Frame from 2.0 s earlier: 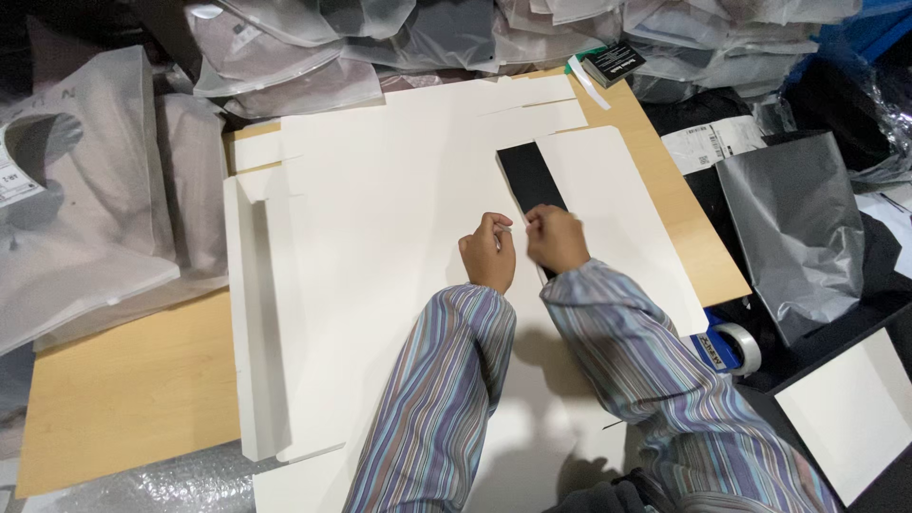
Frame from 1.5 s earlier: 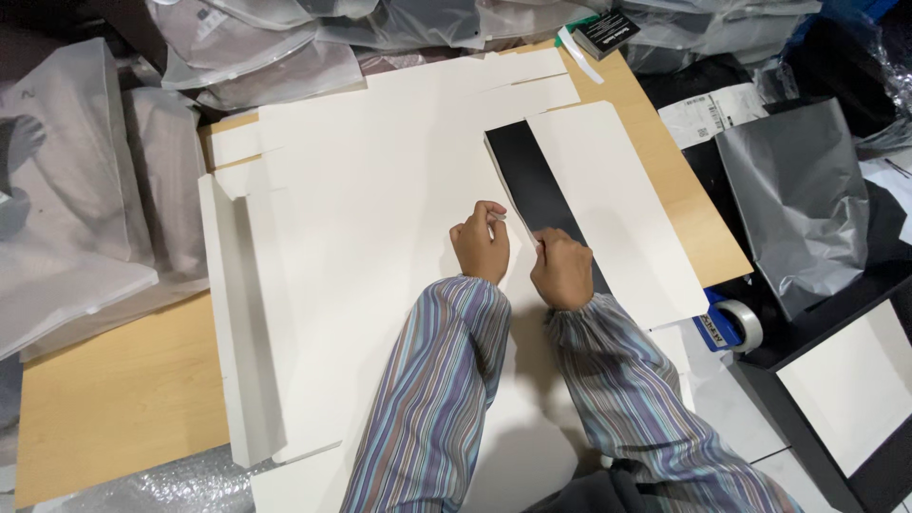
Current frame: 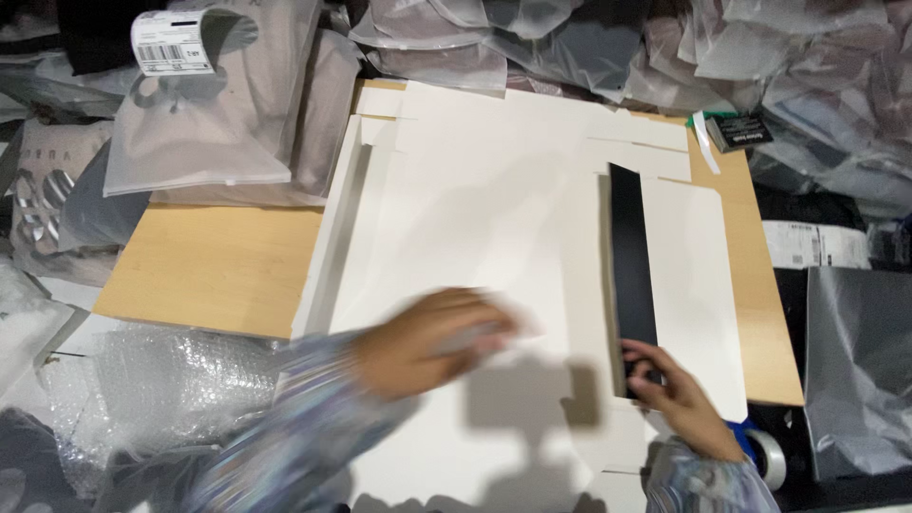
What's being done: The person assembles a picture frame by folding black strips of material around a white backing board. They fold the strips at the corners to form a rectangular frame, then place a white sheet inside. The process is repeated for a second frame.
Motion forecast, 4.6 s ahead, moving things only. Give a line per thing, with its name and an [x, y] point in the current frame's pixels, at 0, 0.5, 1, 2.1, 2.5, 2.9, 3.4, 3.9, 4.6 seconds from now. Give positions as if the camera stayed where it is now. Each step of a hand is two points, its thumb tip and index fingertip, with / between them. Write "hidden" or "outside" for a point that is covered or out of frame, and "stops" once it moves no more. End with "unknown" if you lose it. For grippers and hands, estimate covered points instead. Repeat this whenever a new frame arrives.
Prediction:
black and white cardboard box blank: [470, 264] [489, 271] [592, 237] [534, 299] [493, 284] [472, 282] [431, 290] [384, 364] [400, 312]
left hand: [480, 353]/[499, 338] [306, 309]/[309, 287] [357, 292]/[341, 212] [307, 282]/[281, 265] [259, 286]/[234, 232] [403, 327]/[415, 274] [415, 371]/[458, 347] [362, 431]/[391, 419] [338, 182]/[337, 168]
right hand: [632, 378]/[624, 344] [691, 338]/[666, 314] [698, 415]/[720, 387] [752, 455]/[775, 455] [769, 419]/[785, 379] [578, 392]/[542, 334] [501, 354]/[493, 303] [379, 369]/[381, 313] [372, 371]/[365, 324]

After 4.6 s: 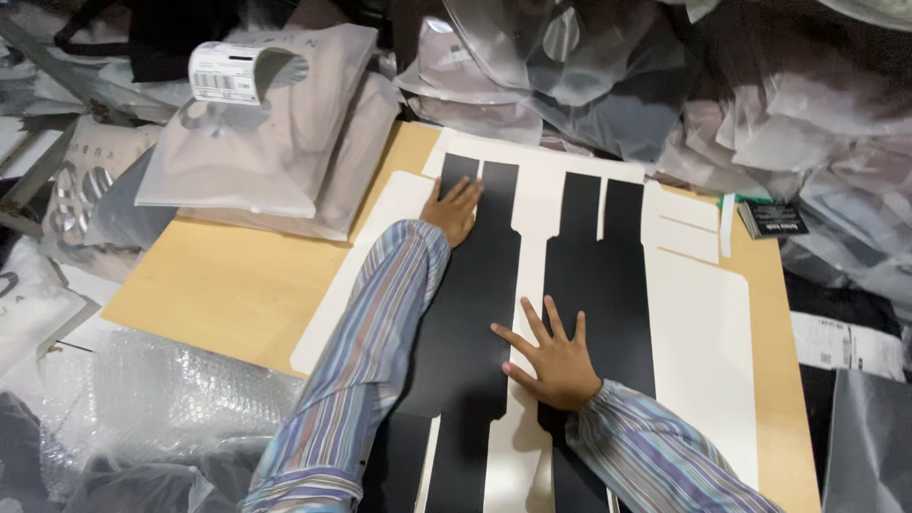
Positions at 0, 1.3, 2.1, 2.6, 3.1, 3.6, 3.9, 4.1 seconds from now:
black and white cardboard box blank: [524, 322] [489, 340] [474, 315] [477, 303] [494, 298] [507, 311] [512, 312] [513, 305]
left hand: [478, 203]/[474, 191] [406, 374]/[383, 318] [392, 340]/[380, 295] [374, 327]/[378, 309] [401, 258]/[383, 266] [406, 230]/[395, 247] [415, 203]/[406, 221] [421, 195]/[409, 213]
right hand: [506, 369]/[498, 328] [408, 348]/[401, 340] [393, 319]/[382, 317] [401, 275]/[402, 277] [420, 277]/[431, 281] [430, 288]/[439, 290] [430, 289]/[439, 291] [435, 290]/[446, 295]

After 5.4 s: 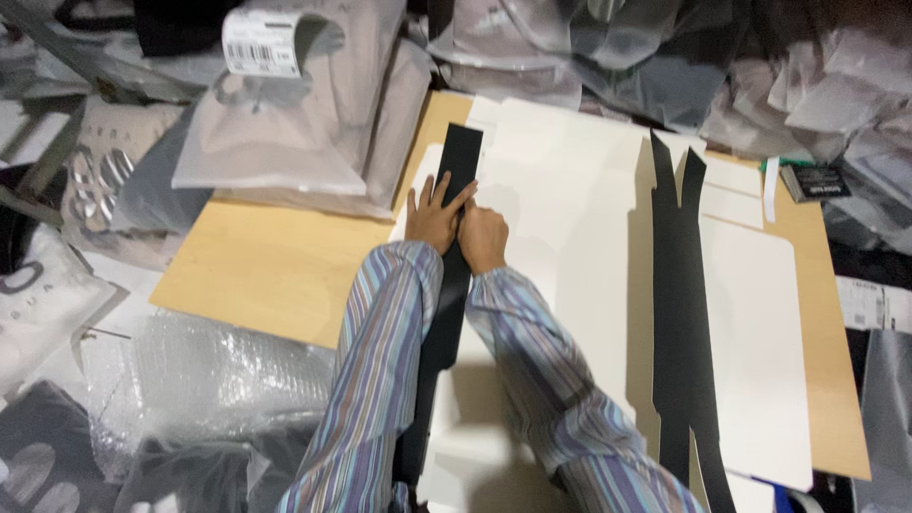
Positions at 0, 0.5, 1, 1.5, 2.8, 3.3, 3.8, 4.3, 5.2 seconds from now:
black and white cardboard box blank: [539, 292] [559, 311] [575, 322] [576, 318] [607, 320] [612, 320] [589, 318] [592, 319] [585, 311]
left hand: [457, 212]/[476, 184] [487, 226]/[491, 205] [495, 230]/[501, 211] [494, 230]/[501, 210] [863, 427]/[810, 389] [746, 377]/[751, 386] [741, 362]/[735, 349] [726, 261]/[730, 224] [733, 229]/[726, 224]
right hand: [463, 207]/[467, 195] [477, 258]/[494, 226] [479, 306]/[493, 276] [474, 358]/[484, 317] [825, 401]/[763, 391] [758, 439]/[798, 376] [755, 335]/[764, 318] [761, 302]/[775, 312] [752, 240]/[760, 243]

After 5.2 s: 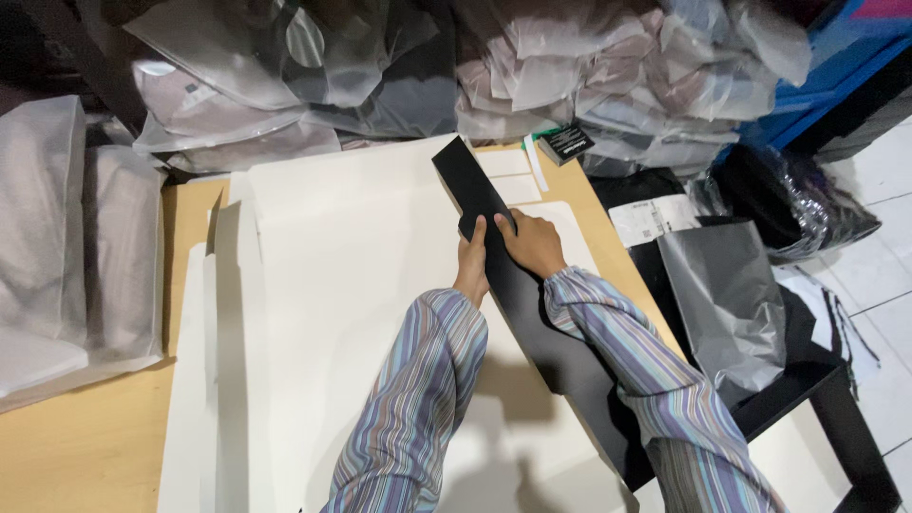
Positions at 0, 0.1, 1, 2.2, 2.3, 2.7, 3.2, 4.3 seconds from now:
left hand: [481, 211]/[482, 206] [485, 210]/[482, 204] [530, 278]/[518, 243] [524, 287]/[518, 255] [521, 288]/[516, 256] [520, 289]/[514, 254] [473, 258]/[471, 233] [470, 256]/[472, 236]
right hand: [498, 215]/[511, 213] [501, 213]/[511, 215] [552, 262]/[566, 282] [586, 331]/[591, 336] [580, 337]/[595, 341] [561, 352]/[587, 321] [487, 248]/[512, 231] [490, 242]/[497, 235]

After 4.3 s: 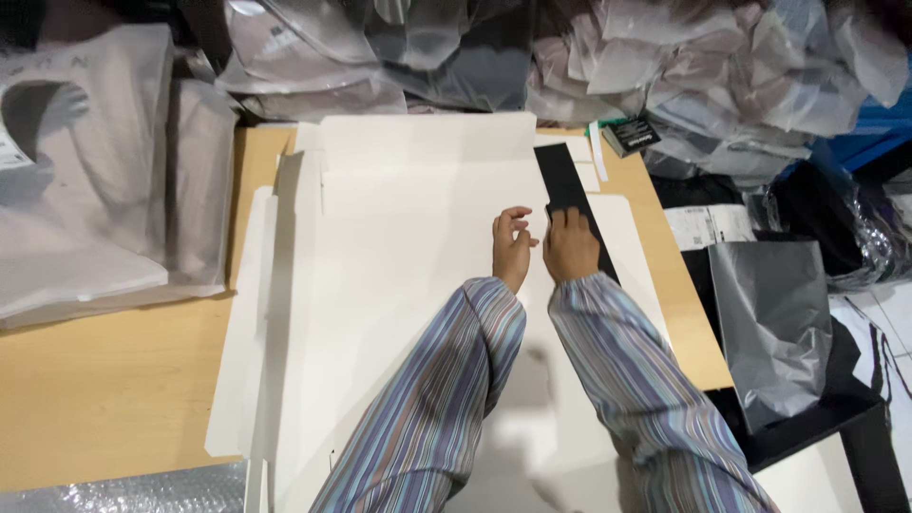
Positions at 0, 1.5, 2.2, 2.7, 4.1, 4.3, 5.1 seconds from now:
black and white cardboard box blank: [442, 306] [443, 308] [443, 307] [452, 300] [451, 272] stops
left hand: [524, 234]/[530, 214] [530, 241]/[538, 219] [536, 246]/[548, 224] [240, 273]/[249, 250] [297, 377]/[270, 384] [299, 369]/[256, 369] [359, 422]/[355, 419]
right hand: [549, 222]/[558, 216] [592, 344]/[594, 319] [611, 388]/[602, 348] [685, 381]/[671, 354] [627, 341]/[636, 347] [617, 335]/[641, 353] [585, 388]/[594, 387]

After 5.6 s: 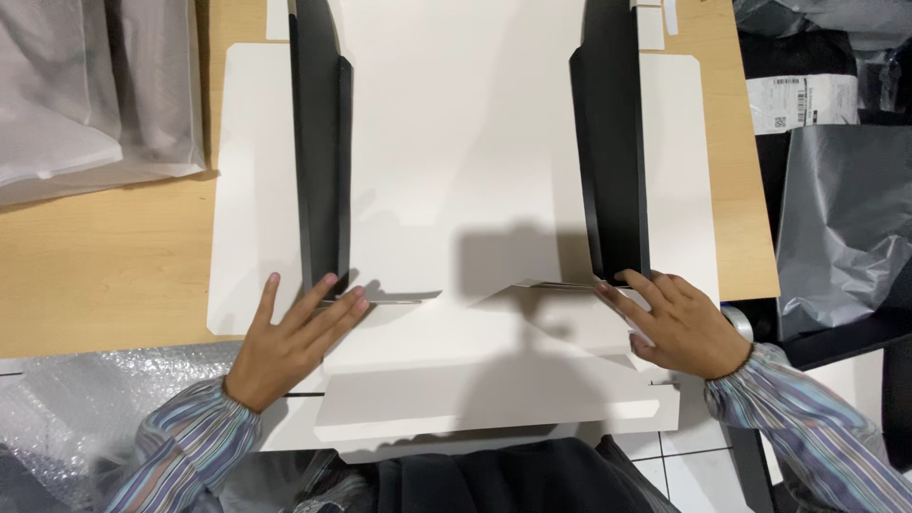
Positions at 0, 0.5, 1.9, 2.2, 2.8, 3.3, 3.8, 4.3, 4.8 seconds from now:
black and white cardboard box blank: [467, 143] [460, 144] [456, 130] [450, 134] [452, 177] [427, 186] [433, 203] stops
left hand: [330, 332]/[361, 303] [350, 353]/[359, 306] [356, 293]/[358, 272] [354, 308]/[350, 300] [442, 336]/[412, 347] [362, 307]/[358, 297] [445, 382]/[442, 380] [459, 389]/[456, 385] [333, 339]/[365, 333]
right hand: [639, 332]/[598, 281] [611, 298]/[612, 279] [583, 263]/[570, 235] [590, 273]/[573, 262] [507, 345]/[502, 332] [531, 348]/[512, 341] [532, 367]/[513, 349] stops

